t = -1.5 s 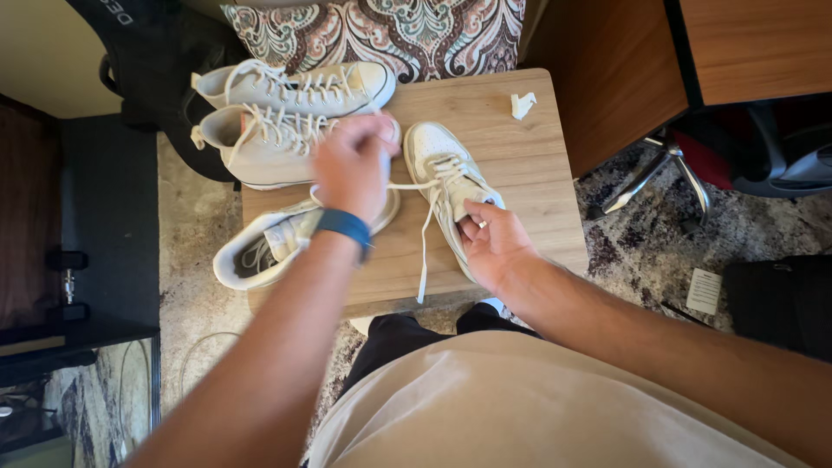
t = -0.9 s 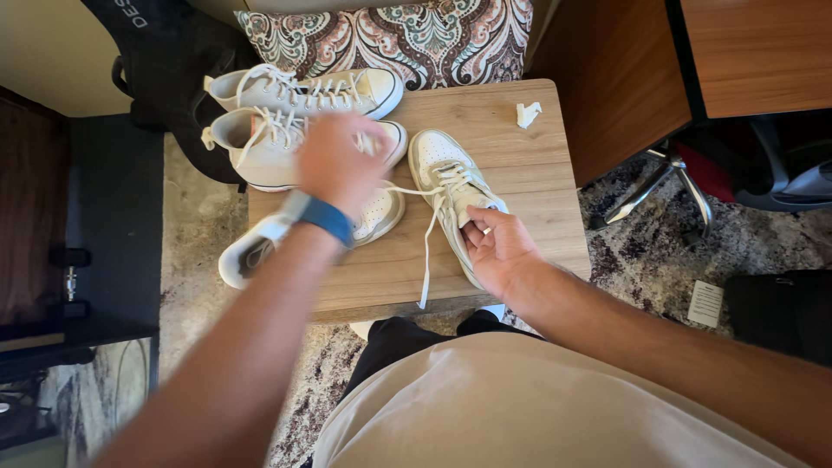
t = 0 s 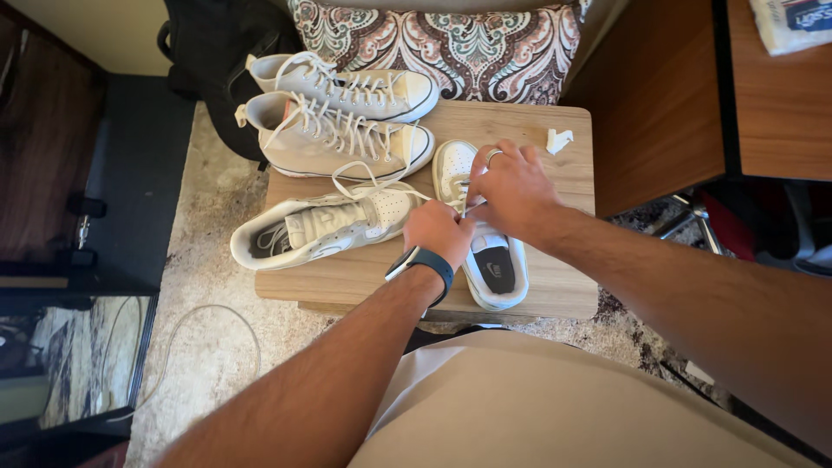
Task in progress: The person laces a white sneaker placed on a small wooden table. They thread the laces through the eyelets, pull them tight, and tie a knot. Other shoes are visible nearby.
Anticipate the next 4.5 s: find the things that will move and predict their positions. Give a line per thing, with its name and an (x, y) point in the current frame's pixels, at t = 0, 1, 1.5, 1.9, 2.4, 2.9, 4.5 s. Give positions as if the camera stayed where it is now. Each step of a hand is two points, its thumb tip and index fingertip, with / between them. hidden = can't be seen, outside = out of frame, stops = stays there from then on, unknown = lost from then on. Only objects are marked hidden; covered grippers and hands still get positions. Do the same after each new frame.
white shoelace: (460, 202) (488, 189) (474, 194) (515, 189) (480, 196) (511, 211) hidden
left hand: (470, 222)/(460, 230) (462, 216)/(452, 222) (477, 218)/(461, 222) (469, 215)/(455, 219) (476, 219)/(461, 218) (453, 201)/(443, 199) (453, 202)/(461, 205)
right hand: (475, 220)/(473, 209) (539, 172)/(548, 173) (482, 216)/(482, 208) (594, 153)/(611, 156) (481, 220)/(489, 208) (594, 234)/(602, 229) unknown

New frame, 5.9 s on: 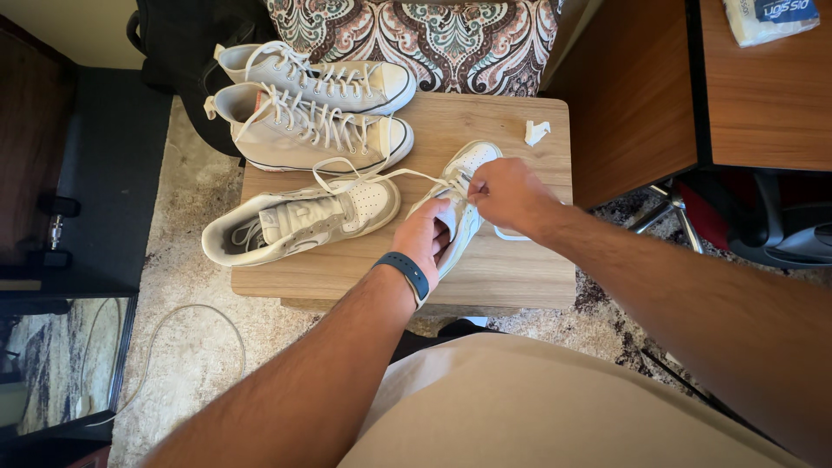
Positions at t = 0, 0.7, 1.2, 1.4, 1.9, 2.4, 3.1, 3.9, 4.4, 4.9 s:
white low-top sneaker: (458, 208) (455, 210) (458, 207) (456, 210) (463, 211) (450, 223) stops
white shoelace: (459, 186) (455, 188) (460, 185) (454, 185) (455, 167) (441, 166) (430, 174) (417, 146) (459, 140) (506, 139)
left hand: (445, 200)/(451, 203) (442, 195)/(448, 199) (441, 201)/(448, 203) (444, 202)/(449, 205) (455, 199)/(449, 217) (447, 138)/(432, 151) (368, 95)/(372, 105) outside outside (445, 189)/(418, 180)
right hand: (477, 198)/(474, 198) (479, 204)/(476, 202) (462, 201)/(469, 188) (455, 200)/(458, 191) (439, 53)/(445, 59) (491, 7)/(502, 28) (481, 206)/(483, 196) (436, 142)/(422, 123) unknown

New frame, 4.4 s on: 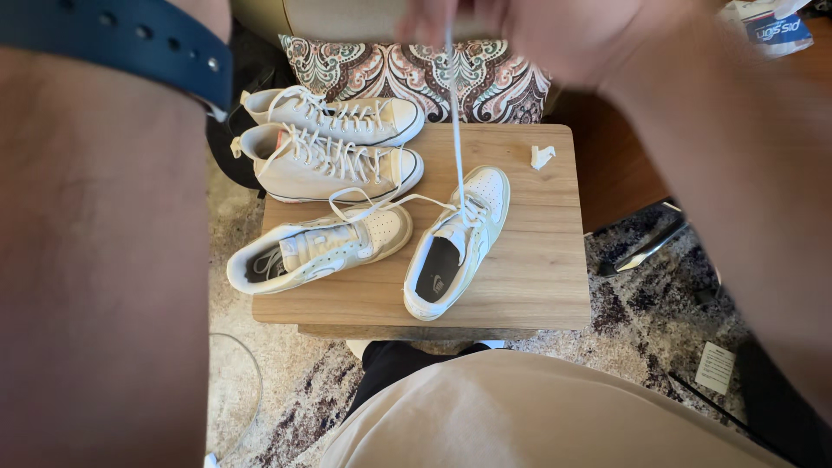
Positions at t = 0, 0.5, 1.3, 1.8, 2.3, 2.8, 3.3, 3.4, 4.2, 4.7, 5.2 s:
white low-top sneaker: (458, 242) (458, 242) (455, 239) (458, 238) (463, 238) (458, 240) (455, 239) (455, 241) (444, 228) stops
white shoelace: (459, 162) (503, 159) (456, 207) (458, 207) (459, 205) (453, 210) (414, 190) (410, 189) (391, 201) (437, 199) (425, 200)
left hand: outside/(352, 14) (449, 208)/(424, 200) (446, 217)/(442, 212) (448, 220)/(446, 211) (458, 216)/(447, 217) (435, 196)/(429, 203) (270, 85)/(270, 96) (230, 59)/(231, 68) (245, 134)/(211, 128) (424, 197)/(416, 211) (398, 190)/(386, 208)

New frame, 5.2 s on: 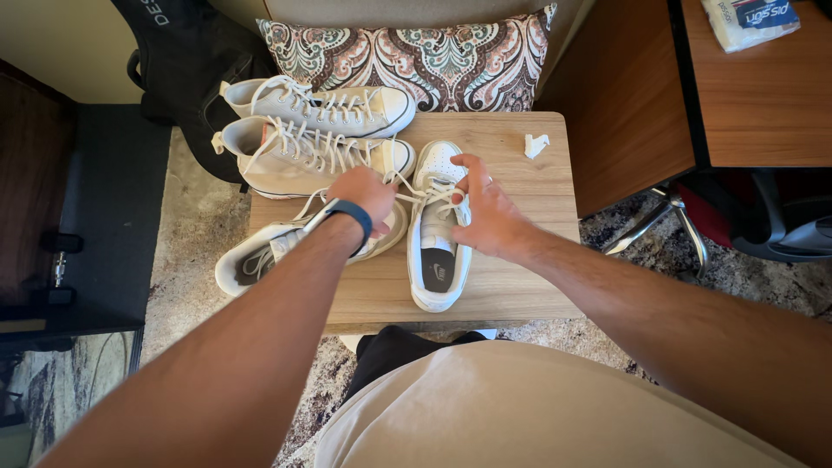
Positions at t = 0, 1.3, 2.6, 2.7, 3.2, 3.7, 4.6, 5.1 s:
white low-top sneaker: (441, 225) (451, 226) (467, 211) (470, 208) (470, 209) (486, 227) (481, 239) (488, 265)
white shoelace: (424, 195) (416, 202) (456, 195) (458, 193) (458, 196) (474, 246) (442, 283) (481, 279)
left hand: (395, 186)/(383, 205) (343, 223)/(334, 212) (461, 204)/(452, 222) (460, 202)/(452, 220) (451, 210)/(452, 216) (465, 270)/(464, 286) (312, 425)/(296, 411) (463, 280)/(445, 285)
right hand: (460, 232)/(455, 163) (466, 263)/(487, 217) (492, 212)/(487, 205) (498, 203)/(484, 201) (502, 198)/(485, 199) (505, 212)/(501, 214) (501, 227)/(497, 228) (528, 264)/(516, 259)

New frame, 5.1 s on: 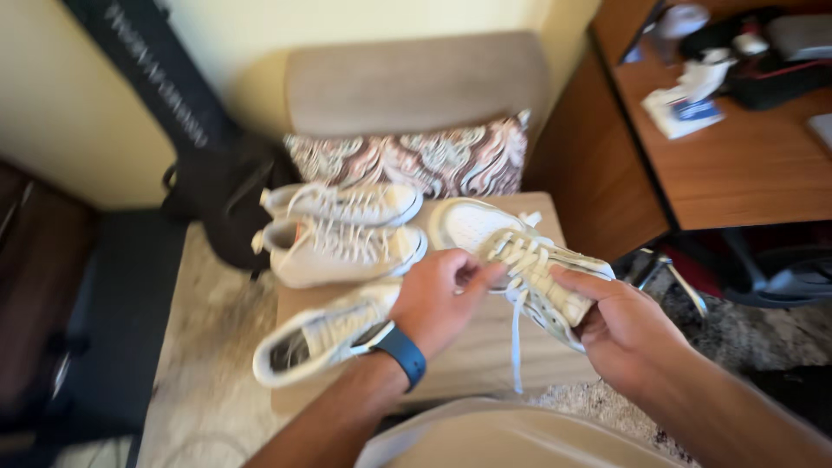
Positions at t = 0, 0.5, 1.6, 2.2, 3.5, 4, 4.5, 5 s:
white low-top sneaker: (523, 264) (533, 207) (543, 272) (566, 288) (541, 247) (526, 244) stops
white shoelace: (517, 276) (540, 231) (530, 291) (523, 303) (530, 256) (512, 253) (516, 249) (520, 238)
left hand: (500, 274)/(480, 279) (542, 234)/(523, 254) (429, 277)/(437, 302) (253, 186)/(283, 264) (534, 232)/(530, 237) (517, 243)/(502, 248) (530, 241)/(509, 242) (538, 244)/(501, 226)
right hand: (564, 265)/(550, 260) (635, 204)/(570, 205) (603, 261)/(580, 261) (609, 273)/(585, 275) (570, 233)/(552, 235) (552, 230)/(532, 231) (556, 231)/(535, 234) (566, 221)/(539, 236)

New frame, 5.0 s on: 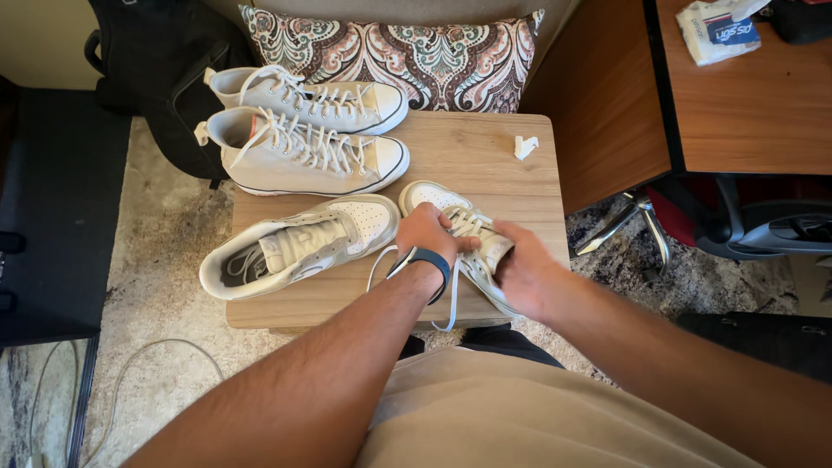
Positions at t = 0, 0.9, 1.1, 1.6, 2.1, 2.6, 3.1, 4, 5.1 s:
white low-top sneaker: (471, 242) (480, 249) (477, 253) (475, 250) (476, 250) (486, 260) (486, 260) (481, 255) (480, 255)
white shoelace: (462, 241) (466, 238) (464, 238) (468, 245) (467, 250) (468, 242) (486, 229) (503, 218) (501, 222)
left hand: (478, 246)/(443, 229) (482, 242)/(449, 237) (480, 245)/(449, 239) (484, 247)/(472, 234) (479, 231)/(470, 231) (512, 166)/(503, 168) (445, 210)/(443, 213) (468, 263)/(449, 240) (446, 239)/(444, 219)
right hand: (503, 222)/(479, 236) (488, 231)/(490, 227) (511, 232)/(513, 252) (499, 232)/(488, 232) (497, 232)/(487, 234) (510, 230)/(527, 232) (567, 121)/(565, 136) (803, 15)/(794, 35) (815, 32)/(797, 62)

